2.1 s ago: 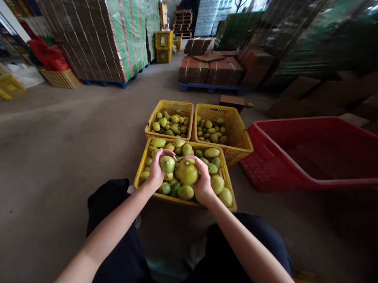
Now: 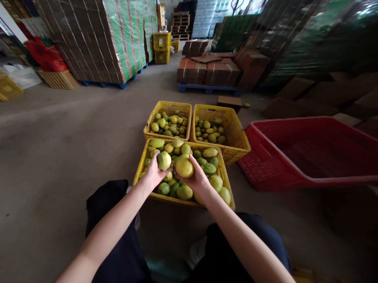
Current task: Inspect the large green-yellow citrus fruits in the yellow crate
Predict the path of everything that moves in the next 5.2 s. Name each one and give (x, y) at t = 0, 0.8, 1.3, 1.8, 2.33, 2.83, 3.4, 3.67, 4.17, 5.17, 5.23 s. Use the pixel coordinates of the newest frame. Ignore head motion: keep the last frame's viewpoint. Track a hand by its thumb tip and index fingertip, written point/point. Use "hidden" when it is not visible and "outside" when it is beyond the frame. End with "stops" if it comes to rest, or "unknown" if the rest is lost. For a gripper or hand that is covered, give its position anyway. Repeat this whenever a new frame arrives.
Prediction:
small green citrus fruit: (164, 160) (161, 161) (164, 166) (166, 168) (165, 162) (164, 161) (176, 227) (171, 129) hidden hidden hidden
large yellow citrus fruit: (184, 167) (182, 171) (189, 171) (189, 172) (187, 164) (193, 164) (206, 157) (212, 155) (188, 169) hidden hidden
left hand: (160, 151)/(163, 149) (157, 152)/(164, 152) (162, 150)/(166, 156) (166, 153)/(173, 163) (162, 155)/(167, 152) (163, 155)/(171, 155) (191, 219)/(189, 212) (166, 138)/(169, 142) (170, 184)/(166, 180) (162, 184)/(160, 176) (163, 184)/(161, 176)
right hand: (186, 154)/(186, 156) (184, 159)/(180, 162) (191, 153)/(188, 160) (193, 157)/(188, 161) (192, 155)/(187, 155) (198, 154)/(192, 154) (214, 149)/(209, 149) (219, 145)/(213, 146) (190, 158)/(189, 160) (214, 146)/(212, 145) (211, 146)/(209, 147)

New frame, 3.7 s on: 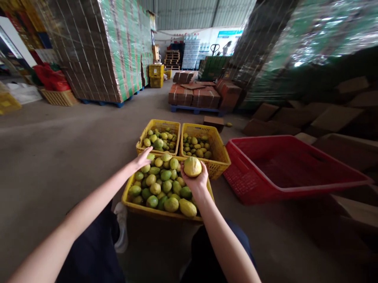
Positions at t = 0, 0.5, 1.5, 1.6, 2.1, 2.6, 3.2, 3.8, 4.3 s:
large yellow citrus fruit: (193, 167) (174, 180) hidden hidden hidden hidden hidden hidden hidden
speckled yellow citrus fruit: hidden hidden hidden hidden hidden hidden (159, 159) (143, 159) (143, 160)
left hand: (154, 152)/(157, 156) (157, 195)/(154, 192) (149, 195)/(148, 188) (150, 195)/(149, 189) (149, 193)/(147, 188) (159, 186)/(159, 171) (152, 153)/(159, 153) (136, 153)/(145, 148) (136, 152)/(144, 148)
right hand: (197, 158)/(194, 160) (175, 170)/(174, 172) (196, 159)/(194, 159) (193, 160)/(192, 161) (192, 200)/(191, 192) unknown

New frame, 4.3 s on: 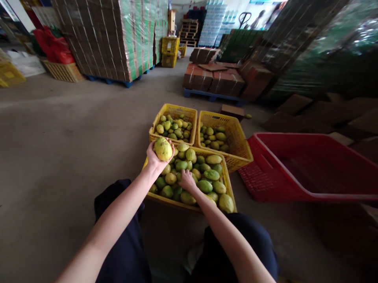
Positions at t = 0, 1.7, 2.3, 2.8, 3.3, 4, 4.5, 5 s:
speckled yellow citrus fruit: (163, 149) (176, 157) (181, 156) (184, 162) (196, 162) (199, 164) (194, 172) (198, 160)
oval green citrus fruit: hidden (190, 162) (197, 155) (190, 149) (176, 151) (179, 160) (175, 161) (178, 157)
left hand: (156, 141)/(165, 136) (171, 146)/(174, 147) (178, 146)/(183, 142) (183, 143)/(186, 144) (176, 136)/(178, 143) (178, 139)/(179, 150) (171, 135)/(170, 149) (174, 145)/(179, 146)
right hand: (180, 183)/(179, 173) (192, 153)/(192, 154) (203, 148)/(200, 147) (174, 168)/(183, 151) (184, 167)/(194, 150) (183, 169)/(196, 155) (178, 177)/(189, 162) (184, 162)/(202, 154)

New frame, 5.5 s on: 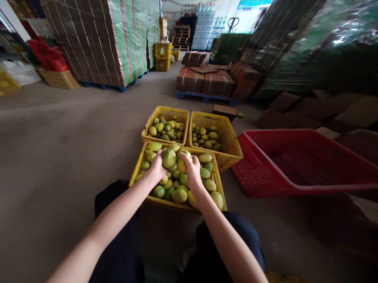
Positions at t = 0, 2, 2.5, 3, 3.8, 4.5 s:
speckled yellow citrus fruit: hidden (184, 161) (186, 156) (184, 157) (190, 150) (181, 156)
oval green citrus fruit: (169, 158) (168, 151) (171, 149) (171, 151) (173, 149) (167, 151)
left hand: (164, 147)/(170, 146) (166, 147)/(173, 146) (165, 142)/(174, 146) (171, 144)/(173, 148) (179, 156)/(173, 143) (170, 143)/(167, 148)

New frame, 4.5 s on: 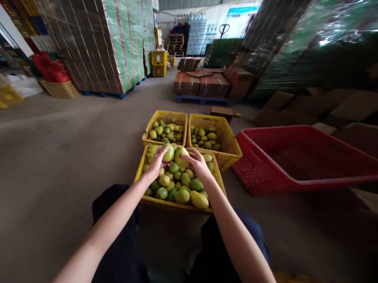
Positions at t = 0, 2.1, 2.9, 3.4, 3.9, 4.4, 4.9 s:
speckled yellow citrus fruit: (181, 156) (183, 159) (181, 158) (185, 164) (182, 163) (189, 157) (189, 159)
oval green citrus fruit: (168, 153) (162, 156) (163, 157) (166, 162) (166, 159) (162, 151) (167, 154)
left hand: (170, 144)/(168, 149) (155, 150)/(161, 147) (158, 152)/(163, 149) (165, 145)/(171, 156) (159, 140)/(169, 152) (158, 143)/(167, 138) (161, 146)/(167, 142)
right hand: (181, 154)/(182, 151) (186, 147)/(181, 155) (183, 150)/(177, 152) (186, 149)/(180, 156) (184, 148)/(178, 155) (191, 147)/(186, 149) (195, 151)/(189, 146)

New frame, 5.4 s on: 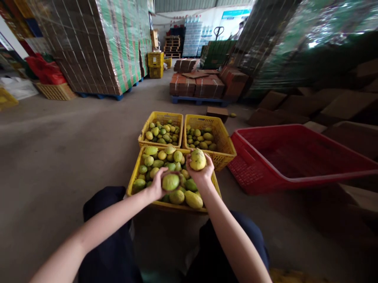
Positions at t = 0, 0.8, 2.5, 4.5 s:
speckled yellow citrus fruit: (197, 160) (213, 163) hidden hidden
oval green citrus fruit: (171, 182) (166, 121) hidden hidden
ridged yellow-green citrus fruit: (170, 150) (170, 150) (170, 150) (137, 159)
left hand: (167, 166)/(173, 172) (159, 130)/(163, 134) (164, 163)/(163, 163) (132, 153)/(138, 148)
right hand: (202, 153)/(199, 149) (219, 157)/(216, 154) (195, 159)/(195, 154) (193, 168)/(195, 166)

